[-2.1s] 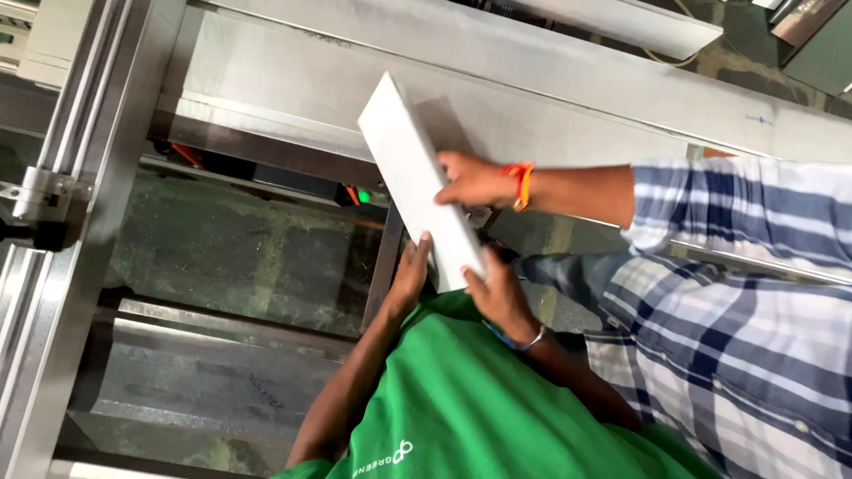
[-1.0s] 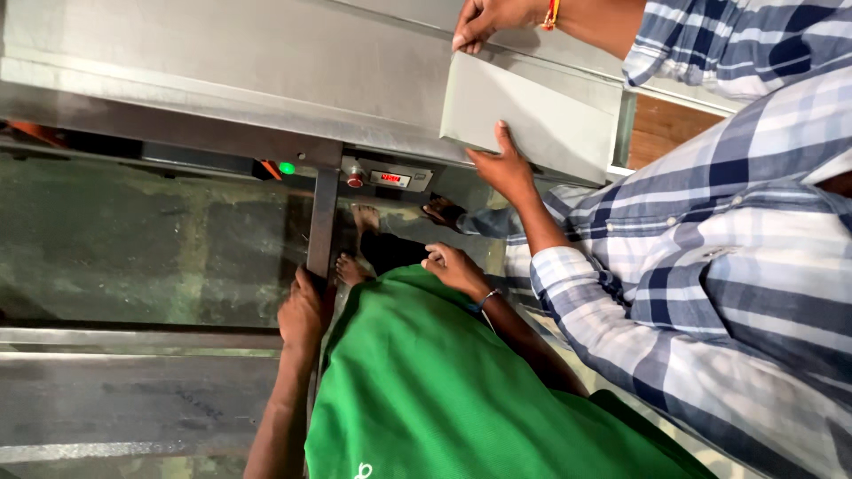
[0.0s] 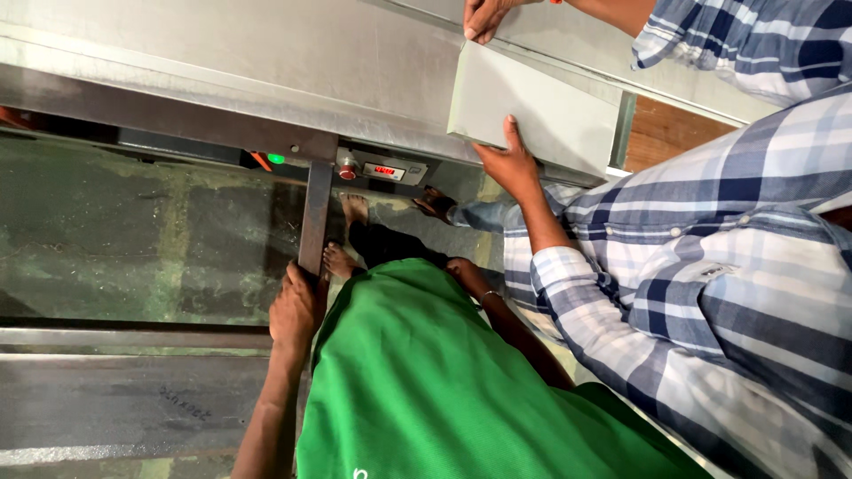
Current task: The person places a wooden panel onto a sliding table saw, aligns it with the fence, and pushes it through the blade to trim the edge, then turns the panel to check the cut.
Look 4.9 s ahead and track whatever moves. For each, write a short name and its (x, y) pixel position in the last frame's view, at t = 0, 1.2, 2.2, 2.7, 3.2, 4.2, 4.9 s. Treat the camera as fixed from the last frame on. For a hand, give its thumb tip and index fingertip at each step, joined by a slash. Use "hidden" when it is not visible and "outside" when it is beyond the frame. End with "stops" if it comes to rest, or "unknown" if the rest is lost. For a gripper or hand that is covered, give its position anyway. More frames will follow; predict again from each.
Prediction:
left hand: (326, 278)/(292, 267) (322, 273)/(289, 264) (325, 275)/(297, 274) (325, 279)/(291, 268) (328, 277)/(299, 272) (320, 285)/(291, 285) (319, 296)/(291, 295)
right hand: (443, 267)/(446, 273) (500, 113)/(533, 90) (486, 174)/(493, 175) (503, 166)/(510, 164) (508, 170)/(511, 169) (428, 197)/(434, 197) (420, 203)/(417, 199)

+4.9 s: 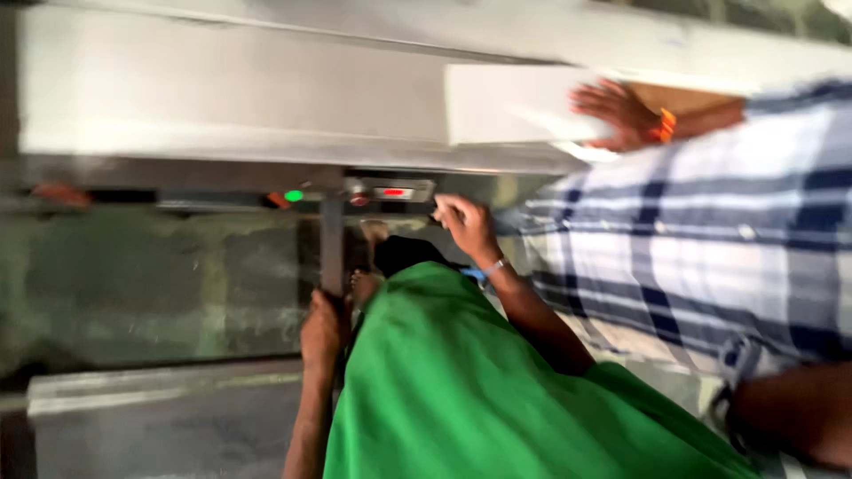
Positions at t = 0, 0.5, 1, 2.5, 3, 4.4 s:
white laminated wooden panel: (522, 105) (537, 106) (447, 76) outside outside outside
sliding saw table with crosscut fence: (319, 87) (319, 87) (319, 87) (319, 87) (276, 81) (296, 117)
left hand: (349, 300)/(323, 299) (341, 286)/(314, 281) (337, 284)/(302, 264) (11, 102)/outside outside outside
right hand: (444, 206)/(441, 202) (460, 156)/(488, 107) (362, 138)/(373, 88) (255, 28)/(235, 4) (236, 23)/(217, 0) (240, 21)/(225, 3)

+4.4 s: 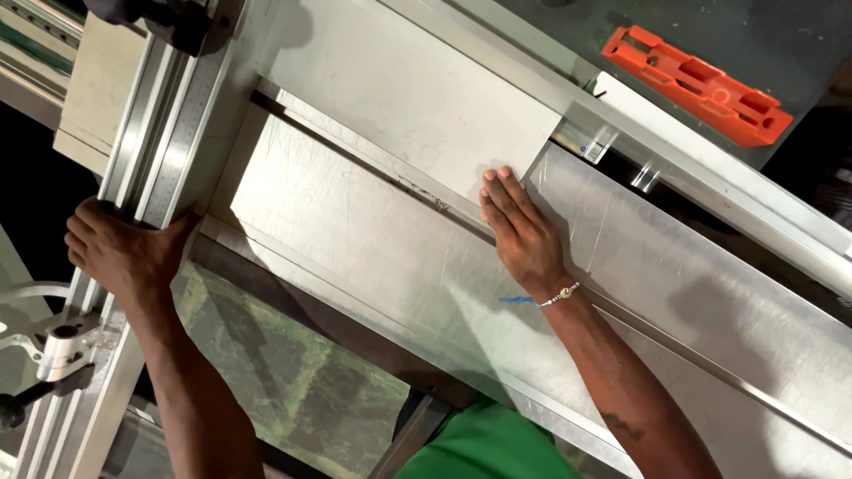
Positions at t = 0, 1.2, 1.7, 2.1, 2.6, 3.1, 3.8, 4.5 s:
white laminated wooden panel: (413, 100) (396, 86) (399, 81) (449, 192) (524, 284) (537, 293) (531, 303) (567, 308)
sliding saw table with crosscut fence: (486, 273) (480, 264) (490, 257) (507, 284) (602, 417) stops
left hand: (190, 217)/(107, 216) (193, 216)/(111, 218) (198, 214)/(118, 222) (215, 213)/(111, 209) (643, 276)/(549, 199) (526, 331)/(464, 302) (533, 334)/(474, 301) (501, 251)/(451, 211)
right hand: (486, 211)/(482, 191) (478, 197)/(472, 177) (485, 196)/(478, 174) (508, 321)/(502, 307) (577, 381)/(574, 373) (586, 392)/(586, 384) (558, 400)/(610, 323) (590, 400)/(628, 319)

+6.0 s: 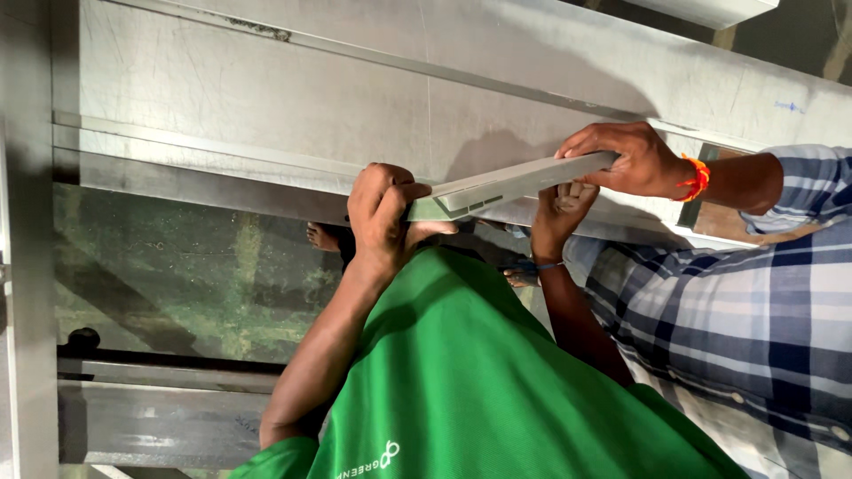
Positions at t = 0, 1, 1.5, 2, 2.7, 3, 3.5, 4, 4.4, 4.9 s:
white laminated wooden panel: (506, 186) (616, 157) (612, 165) (560, 148) (407, 130) (321, 100) outside outside outside outside
sliding saw table with crosscut fence: (399, 120) (399, 120) (399, 120) (399, 120) (399, 120) (399, 120) (399, 120) (399, 120) (399, 120) (349, 136)
left hand: (458, 230)/(420, 188) (587, 219)/(582, 164) (586, 232)/(583, 175) (534, 190)/(519, 149) (299, 127)/(286, 119) (356, 167)/(292, 151) (279, 59)/(198, 17) (270, 46)/(192, 6) (285, 157)/(229, 131) (320, 286)/(339, 309)
right hand: (544, 183)/(583, 169) (614, 214)/(634, 196) (654, 167)/(672, 167) (545, 198)/(564, 178) (486, 190)/(489, 171) (411, 167)/(410, 146) (294, 30)/(286, 20) (291, 24)/(281, 13) (273, 13)/(264, 2) (265, 26)/(253, 14)

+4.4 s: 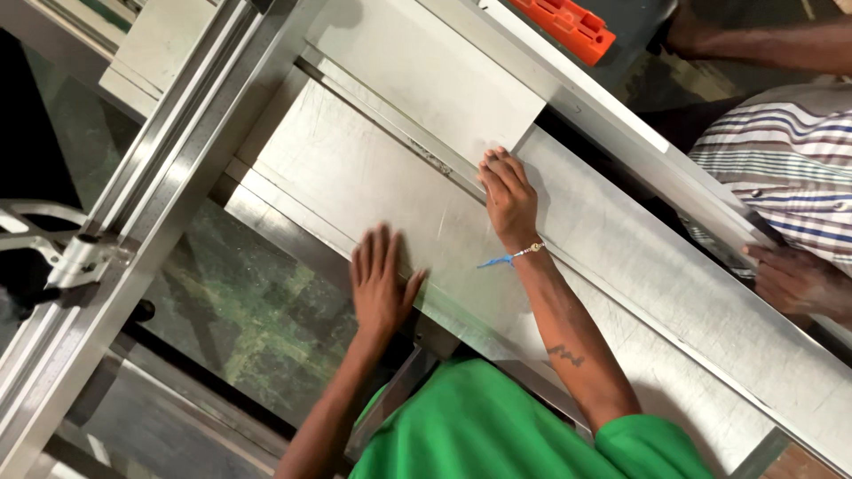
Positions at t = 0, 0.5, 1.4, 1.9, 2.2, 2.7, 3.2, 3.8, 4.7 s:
white laminated wooden panel: (429, 69) (422, 95) (424, 104) (416, 87) (398, 66) (406, 120) (398, 194) (554, 275) (606, 321)
sliding saw table with crosscut fence: (479, 233) (462, 231) (447, 213) (462, 210) (468, 212) (508, 260) stops
left hand: (422, 273)/(392, 234) (376, 368)/(378, 393) (376, 361)/(377, 385) (375, 351)/(373, 370) (375, 349)/(377, 364) (400, 243)/(372, 218) (404, 238)/(361, 199) (556, 345)/(521, 250) (677, 327)/(699, 282)
right hand: (483, 170)/(483, 163) (467, 167)/(464, 157) (453, 161)/(450, 148) (458, 153)/(455, 144) (459, 156)/(457, 147) (413, 219)/(455, 171) (411, 242)/(449, 196) (540, 375)/(576, 347) (576, 372)/(614, 352)

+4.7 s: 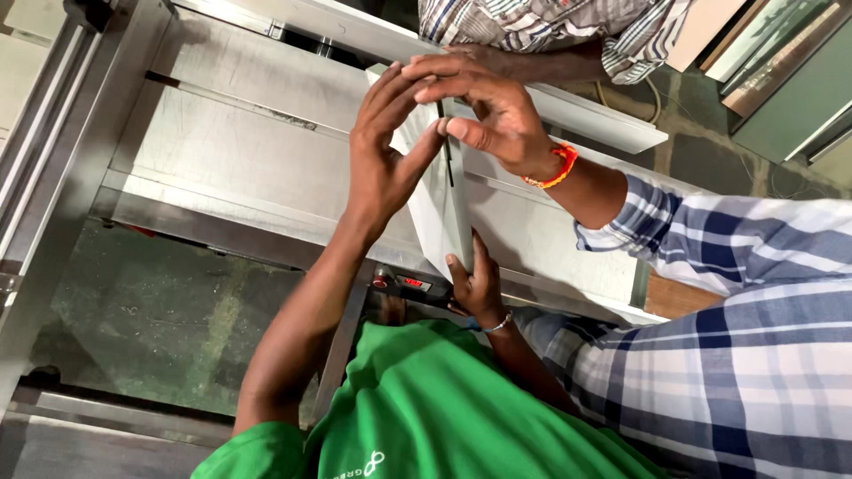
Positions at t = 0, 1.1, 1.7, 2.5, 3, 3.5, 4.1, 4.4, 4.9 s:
white laminated wooden panel: (429, 180) (467, 178) (489, 172) (493, 177) (501, 174) (497, 170) (469, 169) (468, 171) (461, 175)
left hand: (443, 126)/(433, 80) (431, 188)/(429, 163) (441, 194)/(437, 166) (445, 200)/(440, 170) (449, 200)/(446, 169) (450, 195)/(445, 165) (440, 193)/(436, 170) (438, 194)/(435, 173) (435, 194)/(431, 178)
right hand: (449, 257)/(469, 226) (488, 239)/(508, 209) (495, 231)/(512, 205) (495, 233)/(513, 205) (496, 228)/(512, 204) (499, 229)/(511, 207) (496, 225)/(511, 200) (495, 225)/(508, 203) (491, 229)/(504, 211)

